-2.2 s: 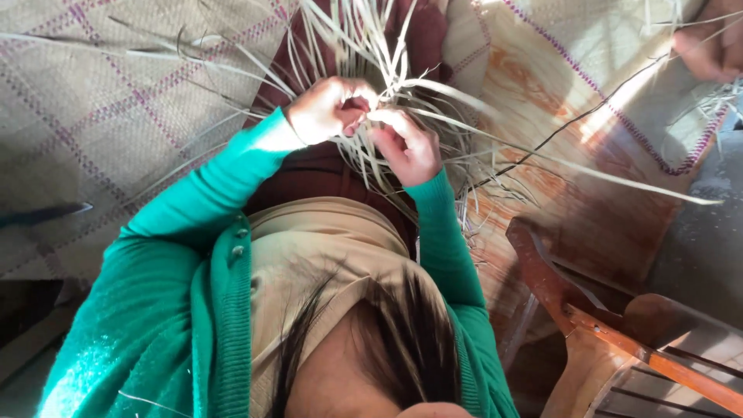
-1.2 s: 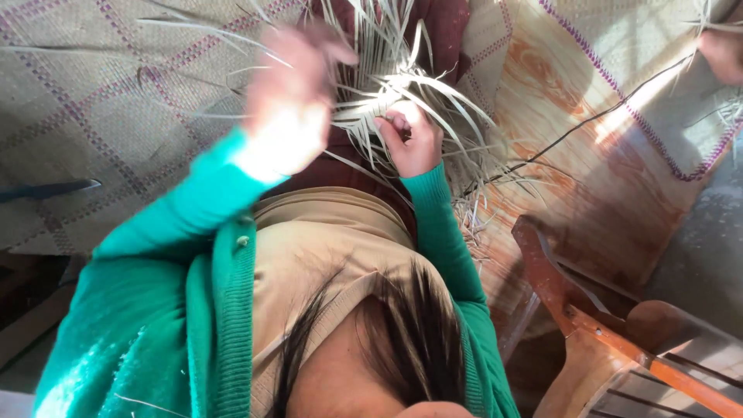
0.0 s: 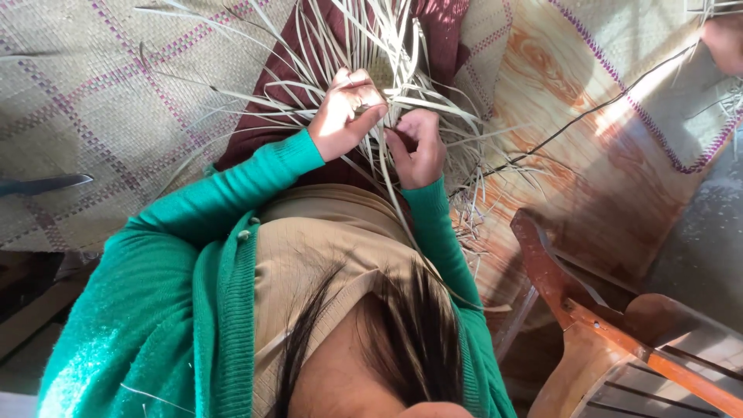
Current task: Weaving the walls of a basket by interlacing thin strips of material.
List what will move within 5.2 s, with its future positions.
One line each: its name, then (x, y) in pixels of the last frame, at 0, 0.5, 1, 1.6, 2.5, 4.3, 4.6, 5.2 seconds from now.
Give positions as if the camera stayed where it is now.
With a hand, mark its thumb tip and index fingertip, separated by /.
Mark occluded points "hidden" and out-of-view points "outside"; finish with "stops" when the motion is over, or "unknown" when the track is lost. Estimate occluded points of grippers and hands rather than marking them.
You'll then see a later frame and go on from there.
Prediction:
left hand: (381, 110)/(381, 112) (385, 111)/(383, 111) (387, 111)/(387, 109) (397, 113)/(380, 125) (389, 120)/(380, 121) (334, 82)/(349, 77) (376, 98)/(376, 97) (378, 102)/(383, 101)
right hand: (388, 133)/(398, 125) (394, 136)/(398, 137) (401, 135)/(398, 131) (431, 105)/(424, 90) (616, 96)/(605, 74) (393, 105)/(389, 95) (394, 105)/(392, 94) (390, 106)/(393, 102)

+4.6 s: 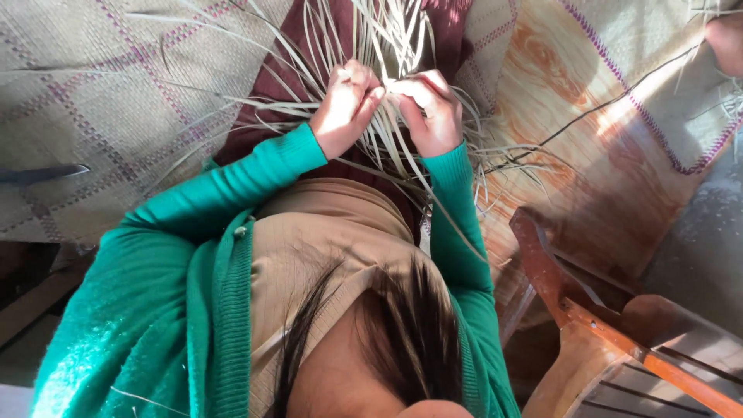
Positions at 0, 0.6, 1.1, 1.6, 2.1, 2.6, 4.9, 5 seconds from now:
left hand: (378, 92)/(378, 91) (380, 96)/(385, 95) (384, 102)/(387, 102) (390, 107)/(394, 93) (386, 106)/(394, 95) (382, 103)/(393, 100) unknown
right hand: (396, 99)/(394, 88) (392, 100)/(395, 97) (396, 126)/(404, 114) (409, 106)/(399, 92) (410, 114)/(412, 107) (412, 121)/(402, 107) (393, 123)/(413, 129) (391, 127)/(408, 131)

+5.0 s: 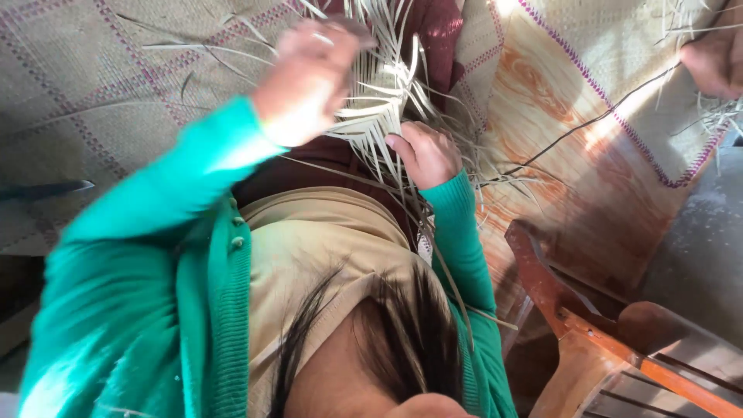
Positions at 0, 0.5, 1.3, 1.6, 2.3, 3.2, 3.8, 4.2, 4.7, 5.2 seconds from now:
partly woven straw basket with loose strips: (381, 104) (386, 95) (384, 101) (385, 100) (385, 102) (375, 95) (373, 93) (371, 92) (375, 95) (378, 95)
left hand: (339, 84)/(358, 42) (386, 105)/(387, 96) (390, 109)/(387, 116) (395, 113)/(388, 115) (392, 117)/(382, 125) (383, 118)/(373, 127) (382, 108)/(370, 113) (379, 109)/(371, 113) (351, 153)/(360, 65) (275, 157)/(318, 57)
right hand: (390, 139)/(407, 142) (406, 105)/(400, 95) (410, 110)/(403, 102) (396, 96)/(404, 96) (434, 150)/(422, 147) (401, 74)/(395, 58) (428, 193)/(419, 187) (510, 218)/(519, 197) (410, 121)/(403, 73) (396, 176)/(432, 120)

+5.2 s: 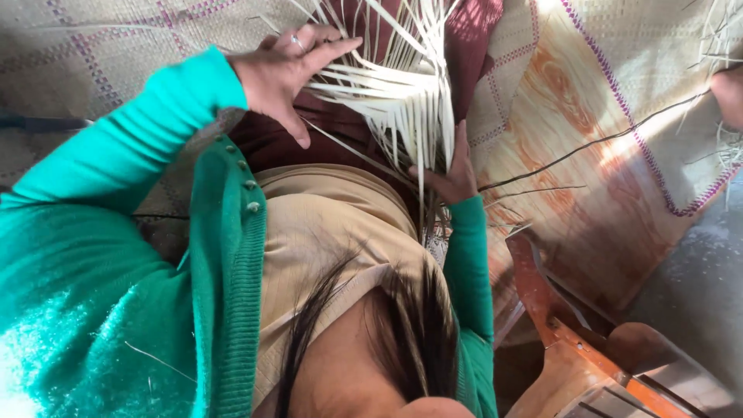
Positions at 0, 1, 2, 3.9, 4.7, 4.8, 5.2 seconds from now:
partly woven straw basket with loose strips: (409, 91) (434, 82) (450, 81) (404, 67) outside (534, 11) (421, 52)
left hand: (297, 141)/(355, 45) (379, 67)/(459, 27) (368, 82)/(459, 17) outside unknown
right hand: (413, 175)/(457, 123) (432, 166)/(435, 135) (449, 135)/(444, 134) (432, 151)/(448, 113) (492, 184)/(539, 156) (475, 195)/(508, 168) (502, 163)/(522, 140)

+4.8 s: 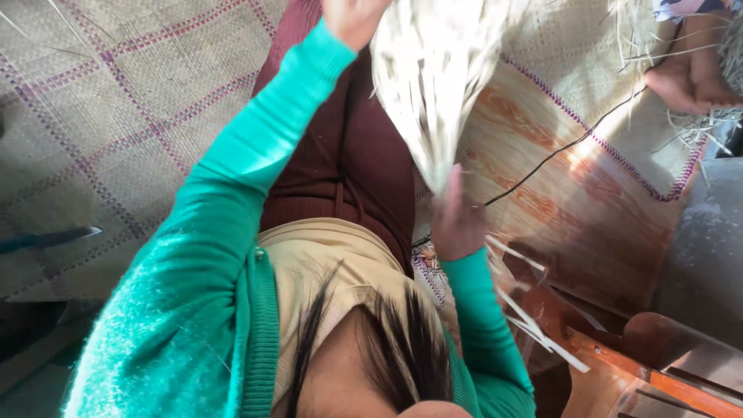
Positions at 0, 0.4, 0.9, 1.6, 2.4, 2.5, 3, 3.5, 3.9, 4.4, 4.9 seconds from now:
partly woven straw basket with loose strips: (435, 41) (358, 88) (382, 89) (358, 123) (355, 119) (354, 119) (348, 120) stops
left hand: (395, 4)/outside (323, 88)/(303, 96) (357, 56)/(354, 56) (358, 108)/(338, 110) (346, 107)/(345, 113) (341, 113)/(350, 112) (345, 65)/(331, 95) (340, 120)/(336, 111) (327, 112)/(328, 103) (337, 65)/(334, 61) (298, 40)/(305, 36)
right hand: (434, 200)/(453, 168) (448, 165)/(457, 142) (398, 166)/(409, 143) (358, 126)/(378, 118) (361, 129)/(367, 128) (362, 130)/(367, 127) (355, 132)/(361, 133) (355, 135)/(362, 134) (354, 136)/(361, 135) stops

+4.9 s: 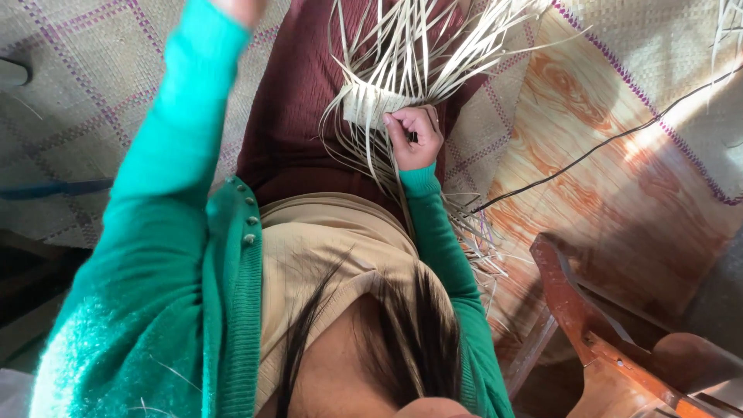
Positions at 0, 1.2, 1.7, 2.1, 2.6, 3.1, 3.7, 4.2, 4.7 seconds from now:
partly woven straw basket with loose strips: (381, 107) (391, 100) (389, 95) (387, 91) (386, 89) (389, 93) (387, 101) stops
left hand: (330, 9)/(338, 5) (370, 100)/(362, 85) (367, 101)/(368, 99) (369, 100)/(374, 98) (366, 98)/(372, 94) (369, 105)/(374, 102) (378, 120)/(377, 127) (371, 89)/(376, 113) (375, 112)/(378, 110)
right hand: (384, 115)/(393, 117) (375, 133)/(384, 126) (392, 131)/(394, 113) (378, 130)/(382, 113) (374, 122)/(383, 104) (388, 123)/(390, 114) (387, 121)/(388, 119) (382, 129)/(384, 130) (396, 133)/(396, 128)

